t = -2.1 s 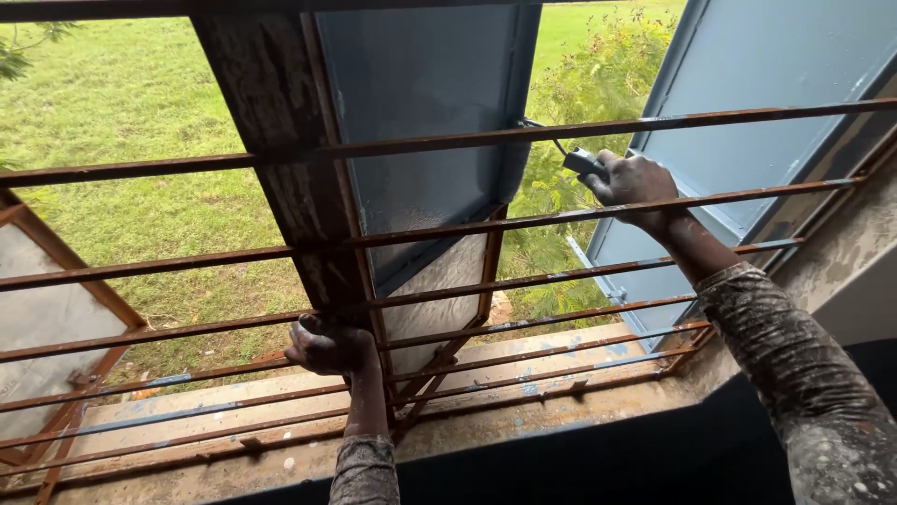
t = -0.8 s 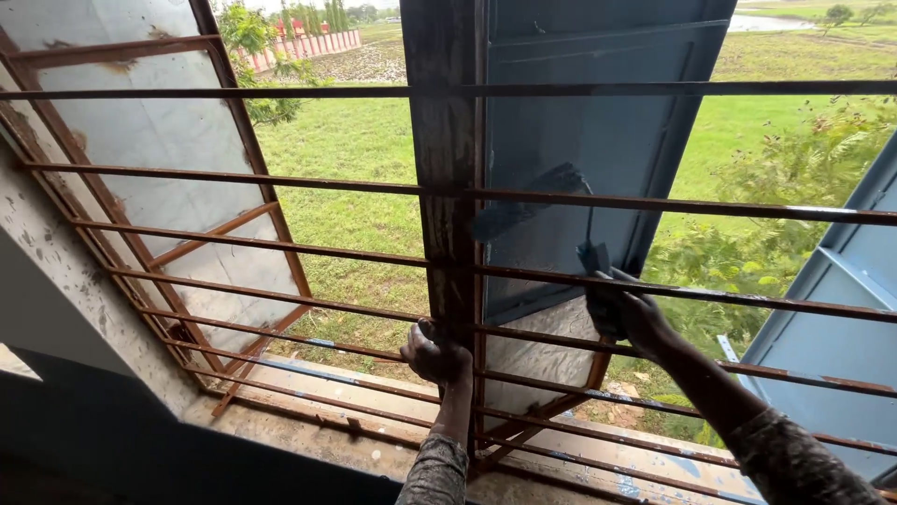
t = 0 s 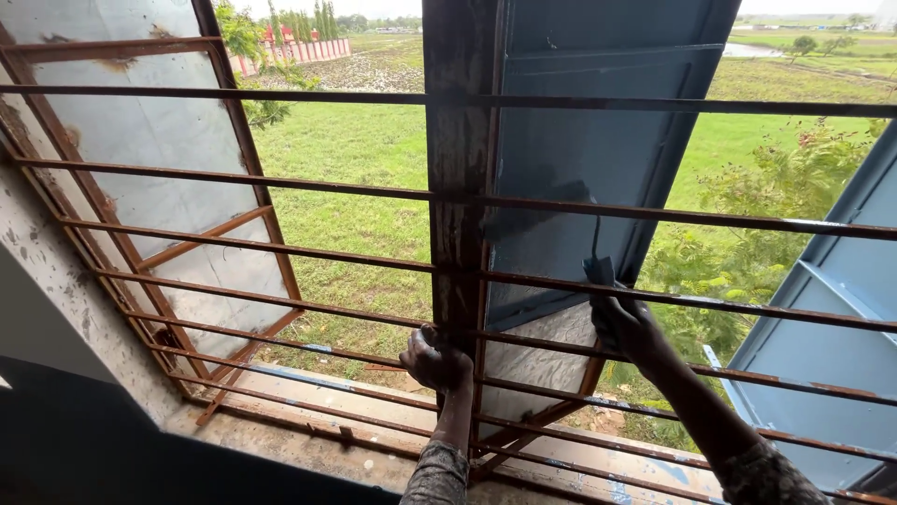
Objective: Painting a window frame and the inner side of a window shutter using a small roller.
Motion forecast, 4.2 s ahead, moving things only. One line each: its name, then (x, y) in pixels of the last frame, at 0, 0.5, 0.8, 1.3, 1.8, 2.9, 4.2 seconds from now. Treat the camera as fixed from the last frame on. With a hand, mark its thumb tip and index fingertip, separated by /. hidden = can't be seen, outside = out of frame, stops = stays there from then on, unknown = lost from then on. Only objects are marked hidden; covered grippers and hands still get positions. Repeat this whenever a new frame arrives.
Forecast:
small paint roller: (586, 236) (573, 315) (583, 303) (596, 311) (667, 299) (646, 174) (633, 198)
left hand: (431, 323)/(425, 330) (425, 325)/(429, 333) (432, 331)/(424, 335) (434, 326)/(423, 330) (443, 307)/(436, 315) stops
right hand: (601, 288)/(595, 304) (603, 362)/(604, 378) (610, 357)/(605, 375) (628, 363)/(627, 383) (689, 419)/(664, 426) (668, 228)/(661, 258) (625, 268)/(609, 291)

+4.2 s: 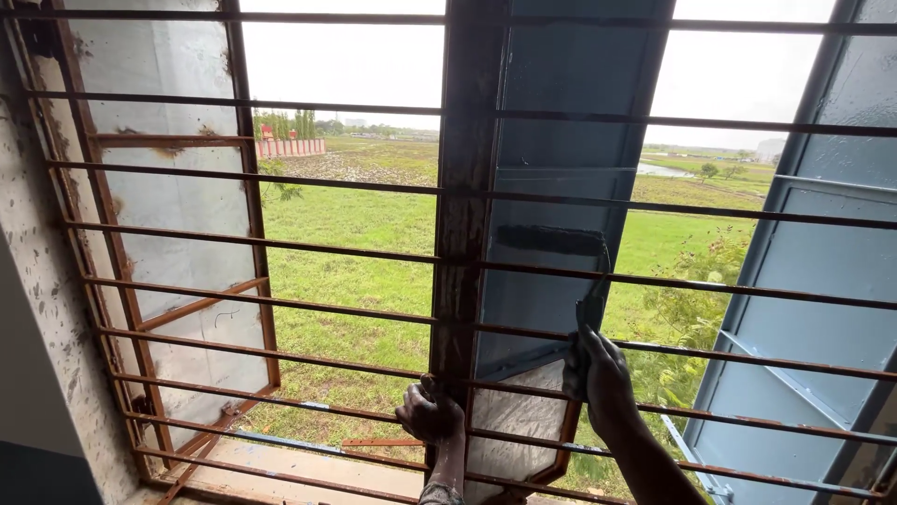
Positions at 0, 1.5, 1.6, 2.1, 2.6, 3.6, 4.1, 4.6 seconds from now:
small paint roller: (589, 274) (575, 260) (575, 245) (612, 396) (616, 390) (621, 382) (604, 369) (593, 339)
left hand: (429, 374)/(425, 389) (431, 375)/(428, 389) (429, 374)/(427, 387) (430, 382)/(426, 394) (441, 402)/(428, 412) (443, 396)/(428, 406) (435, 398)/(423, 406) (431, 402)/(411, 405)
right hand: (589, 329)/(578, 348) (574, 310)/(564, 323) (569, 294)/(559, 305) (599, 484)/(575, 492) unknown

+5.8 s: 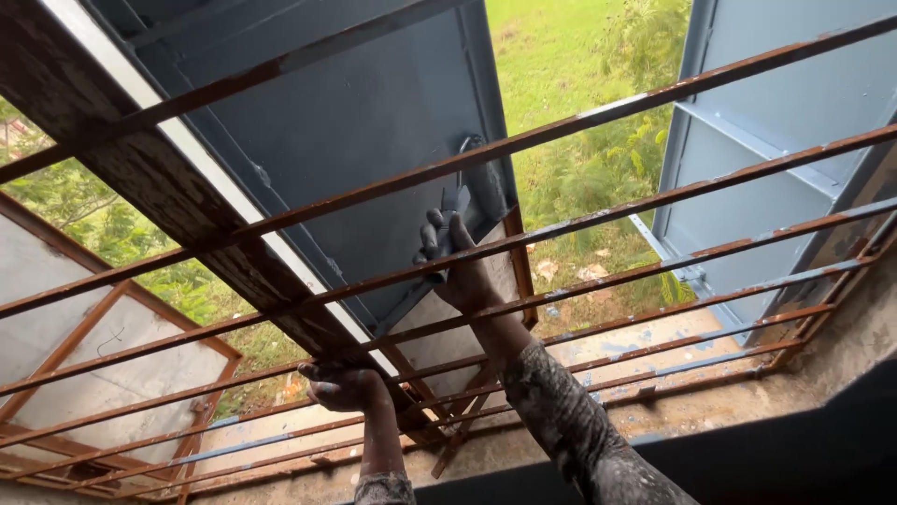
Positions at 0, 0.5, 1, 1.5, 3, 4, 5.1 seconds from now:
small paint roller: (467, 196) (473, 172) (470, 198) (471, 179) (466, 263) (480, 262) (495, 254)
left hand: (308, 367)/(318, 362) (315, 370)/(312, 367) (306, 378)/(323, 375) (316, 379)/(315, 376) (324, 366)/(305, 369) (325, 369)/(329, 368) (329, 373)/(324, 367)
right hand: (465, 204)/(443, 208) (460, 197)/(437, 201) (472, 218)/(456, 231) (468, 203)/(454, 216) (502, 316)/(507, 292) (517, 305)/(522, 294) (519, 294)/(523, 296)

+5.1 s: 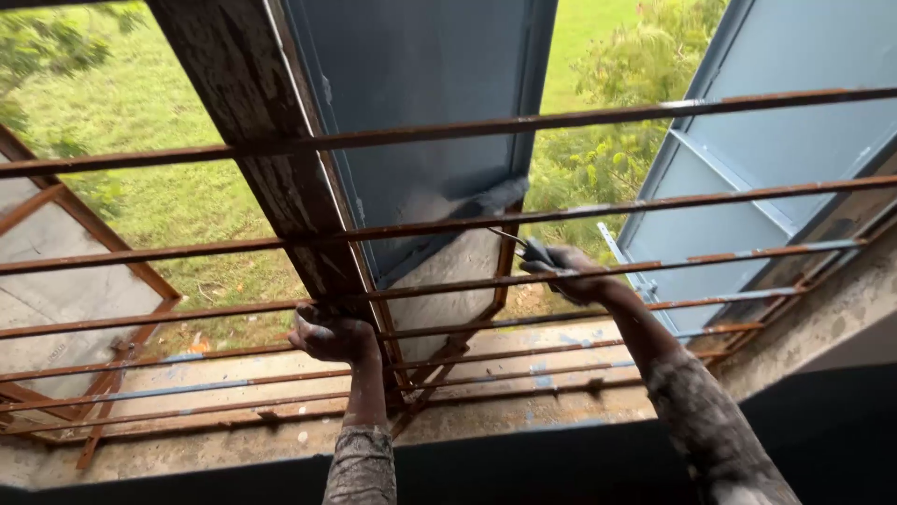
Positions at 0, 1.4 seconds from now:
small paint roller: (505, 224) (503, 248)
right hand: (522, 267)/(522, 271) (526, 300)/(534, 293)

